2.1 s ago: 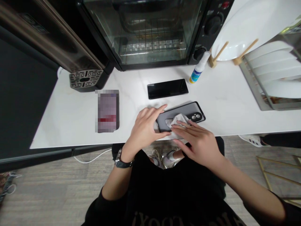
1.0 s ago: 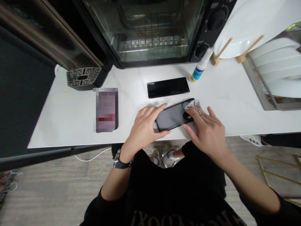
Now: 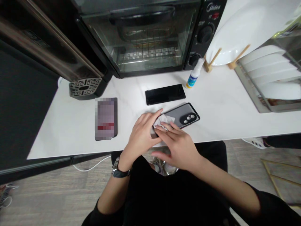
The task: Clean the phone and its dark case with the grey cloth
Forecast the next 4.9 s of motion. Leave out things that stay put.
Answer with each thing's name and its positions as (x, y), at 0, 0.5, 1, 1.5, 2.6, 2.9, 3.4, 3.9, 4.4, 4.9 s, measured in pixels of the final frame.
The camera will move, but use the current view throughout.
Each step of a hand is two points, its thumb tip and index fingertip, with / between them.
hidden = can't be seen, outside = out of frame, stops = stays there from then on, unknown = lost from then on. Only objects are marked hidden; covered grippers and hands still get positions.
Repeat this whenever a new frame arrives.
grey cloth: (164, 122) (191, 111) (179, 124) (171, 117) (192, 116) (184, 111) (193, 113) (167, 126) (187, 112) (194, 115)
left hand: (164, 133)/(163, 109) (168, 135)/(165, 110) (169, 137)/(165, 109) (166, 135)/(164, 110) (168, 136)/(163, 108) (168, 135)/(164, 109) (168, 136)/(164, 108) (166, 135)/(164, 109) (168, 137)/(166, 110) (169, 138)/(166, 112)
right hand: (153, 151)/(158, 128) (183, 130)/(186, 114) (176, 144)/(174, 132) (157, 141)/(162, 123) (187, 135)/(186, 122) (170, 131)/(174, 116) (190, 133)/(190, 118) (160, 158)/(159, 134) (173, 133)/(178, 115) (192, 134)/(190, 121)

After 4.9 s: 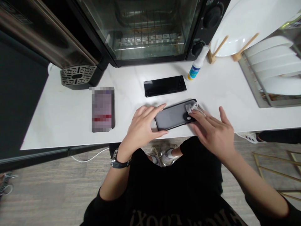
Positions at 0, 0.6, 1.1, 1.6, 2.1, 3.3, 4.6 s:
grey cloth: (194, 109) (172, 121) (178, 106) (193, 107) (178, 119) (162, 116) (167, 112)
right hand: (190, 127)/(189, 115) (166, 144)/(163, 130) (163, 130)/(167, 113) (189, 126)/(190, 109) (174, 141)/(172, 126) (153, 141)/(158, 120) (166, 135)/(162, 119)

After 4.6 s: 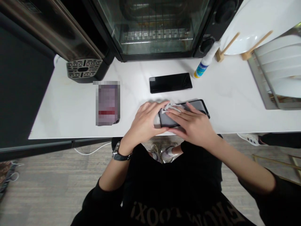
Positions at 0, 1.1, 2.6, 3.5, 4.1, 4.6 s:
grey phone in dark case: (184, 114) (181, 113) (183, 113) (183, 113) (173, 108) (182, 110)
grey cloth: (171, 109) (189, 113) (173, 110) (195, 108) (230, 98) (213, 100)
left hand: (169, 128)/(169, 104) (170, 126)/(168, 100) (171, 126)/(168, 98) (171, 125)/(168, 99) (164, 116)/(159, 107) (169, 119)/(174, 112)
right hand: (169, 132)/(166, 116) (193, 133)/(187, 120) (173, 129)/(170, 111) (191, 126)/(192, 108) (233, 103)/(228, 97) (216, 106)/(213, 94)

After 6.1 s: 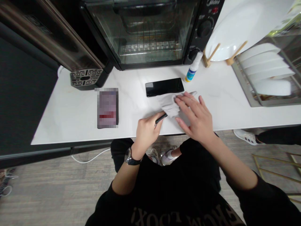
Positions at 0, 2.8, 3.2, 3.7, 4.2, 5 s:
grey cloth: (172, 104) (164, 117) (185, 101) (181, 104) (156, 121) (162, 117)
right hand: (177, 118)/(177, 99) (158, 133)/(159, 109) (172, 118)/(179, 94) (175, 117)/(178, 96) (152, 142)/(150, 118) (161, 134)/(158, 111)

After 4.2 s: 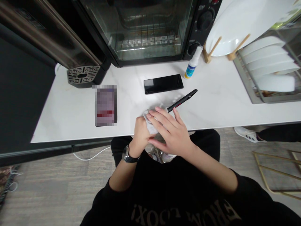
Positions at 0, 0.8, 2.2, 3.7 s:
grey cloth: (154, 119) (160, 115) (152, 118) (172, 98)
left hand: (162, 119)/(156, 127) (163, 117)/(160, 121) (161, 117)/(159, 121) (162, 116)/(162, 116)
right hand: (150, 140)/(148, 116) (159, 132)/(156, 109) (151, 139)/(148, 114) (172, 118)/(175, 93)

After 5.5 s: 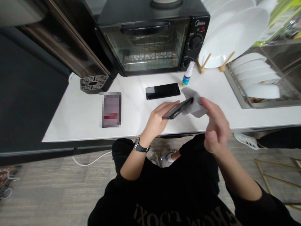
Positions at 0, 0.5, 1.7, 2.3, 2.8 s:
grey phone in dark case: (178, 109) (179, 110) (181, 114) stops
grey cloth: (196, 103) (166, 116) (182, 109) (181, 110) (173, 123)
left hand: (171, 112)/(179, 104) (177, 115)/(180, 108) (169, 114)/(178, 112) (170, 113)/(178, 107) (175, 115)/(180, 105)
right hand: (209, 133)/(204, 97) (168, 147)/(159, 131) (199, 113)/(192, 99) (195, 111)/(190, 99) (183, 121)/(174, 113)

